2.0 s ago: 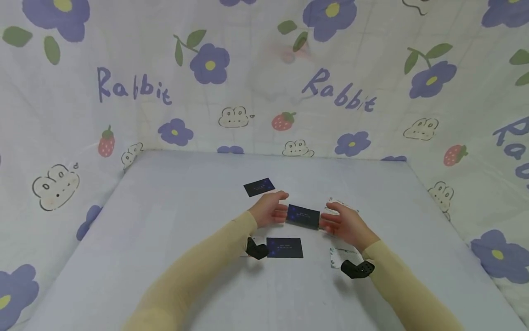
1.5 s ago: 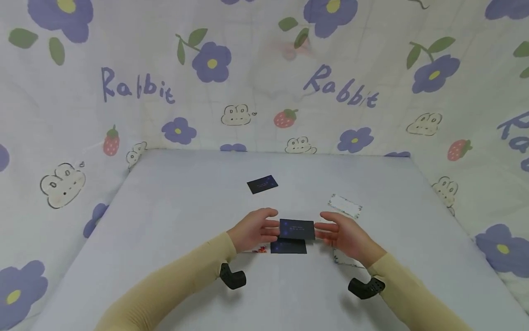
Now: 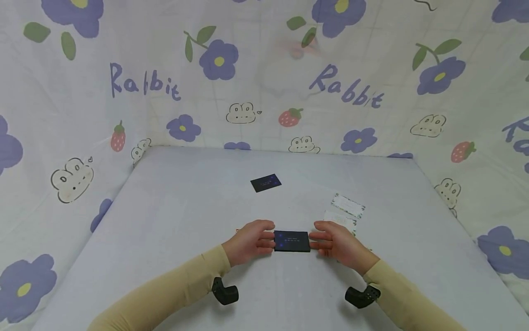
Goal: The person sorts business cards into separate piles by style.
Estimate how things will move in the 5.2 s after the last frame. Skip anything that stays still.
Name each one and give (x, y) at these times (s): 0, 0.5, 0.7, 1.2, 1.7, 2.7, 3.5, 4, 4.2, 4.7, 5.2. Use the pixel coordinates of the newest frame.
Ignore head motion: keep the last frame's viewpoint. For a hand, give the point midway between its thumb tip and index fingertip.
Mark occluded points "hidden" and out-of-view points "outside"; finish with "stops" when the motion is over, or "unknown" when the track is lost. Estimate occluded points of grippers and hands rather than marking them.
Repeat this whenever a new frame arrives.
dark blue business card: (265, 183) (265, 183) (265, 183) (265, 183) (265, 183) (265, 183) (265, 183) (265, 184) (265, 184) (265, 190) (273, 206)
left hand: (276, 220) (276, 221) (273, 218) (241, 202) (222, 204) (236, 184) (250, 174) (252, 173) (252, 173) (253, 176) (257, 189)
right hand: (314, 218) (315, 219) (316, 218) (339, 213) (348, 214) (314, 185) (281, 167) (279, 167) (279, 168) (283, 173) (294, 187)

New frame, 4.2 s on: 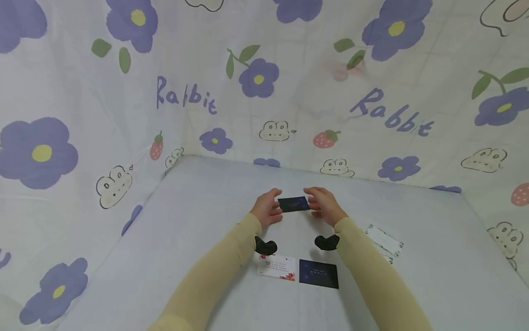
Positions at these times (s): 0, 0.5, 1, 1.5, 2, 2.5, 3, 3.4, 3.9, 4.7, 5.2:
dark blue business card: (293, 204) (293, 211) (302, 231) (316, 254) (325, 273) (328, 280) (331, 285) (332, 286) (342, 290) stops
left hand: (280, 190) (281, 194) (285, 209) (295, 225) (300, 239) (302, 244) (302, 246) (302, 246) (292, 241) (248, 227) (248, 227)
right hand: (308, 187) (313, 193) (325, 211) (339, 228) (344, 244) (345, 249) (346, 250) (346, 251) (362, 250) (421, 272) (425, 276)

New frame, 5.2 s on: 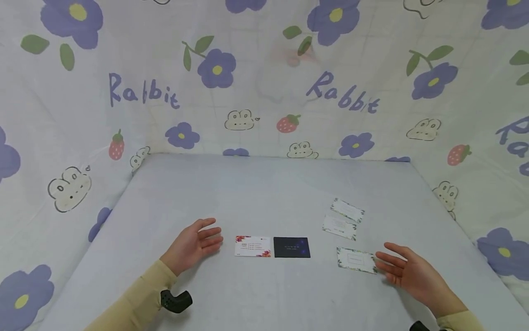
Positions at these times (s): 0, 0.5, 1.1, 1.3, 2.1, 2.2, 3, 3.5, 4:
white card with green leaf border: (356, 260) (356, 260) (356, 260) (356, 260) (358, 262) (358, 262) (344, 253) (333, 249) (331, 249)
left hand: (220, 215) (255, 209) (323, 224) (332, 230) (338, 237) (337, 236) (322, 228) (312, 226) (312, 228)
right hand: (380, 237) (390, 242) (408, 254) (405, 252) (383, 243) (382, 244) (367, 235) (353, 229) (351, 229)

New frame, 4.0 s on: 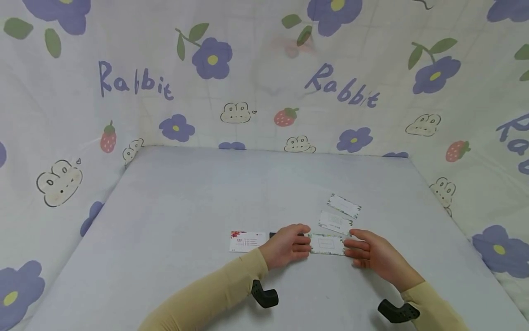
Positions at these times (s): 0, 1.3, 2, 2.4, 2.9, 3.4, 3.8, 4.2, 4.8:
left hand: (308, 224) (244, 209) (206, 210) (208, 210) (212, 209) (227, 200) (288, 192) (316, 196) (322, 197)
right hand: (347, 225) (367, 224) (370, 226) (372, 227) (371, 228) (372, 224) (368, 215) (363, 210) (357, 209)

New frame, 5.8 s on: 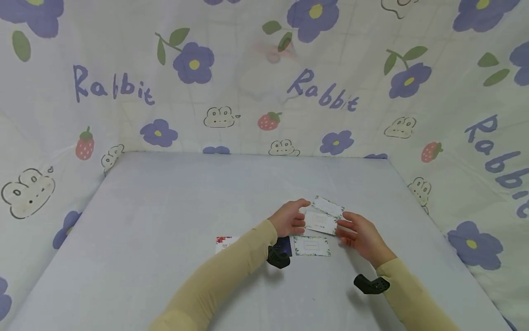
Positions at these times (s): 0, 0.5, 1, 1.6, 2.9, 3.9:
white card with green leaf border: (321, 222) (321, 217) (317, 222) (315, 231) (313, 244) (313, 246)
left hand: (308, 199) (306, 195) (299, 200) (295, 209) (294, 223) (295, 222)
right hand: (339, 208) (342, 202) (338, 205) (336, 211) (332, 224) (333, 223)

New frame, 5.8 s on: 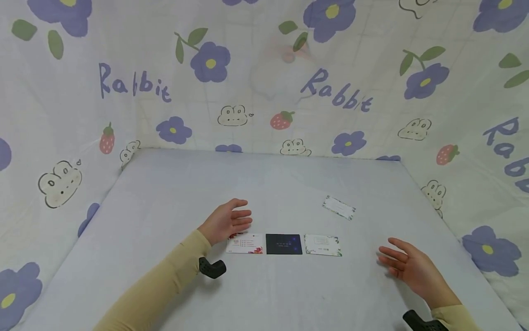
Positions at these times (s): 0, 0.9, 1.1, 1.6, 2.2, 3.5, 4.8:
white card with green leaf border: (339, 207) (339, 207) (339, 207) (339, 207) (341, 206) (326, 233) (324, 243)
left hand: (251, 198) (284, 191) (297, 187) (321, 182) (333, 185) (307, 210) (304, 221)
right hand: (381, 231) (374, 218) (370, 210) (362, 203) (359, 200) (349, 220) (348, 227)

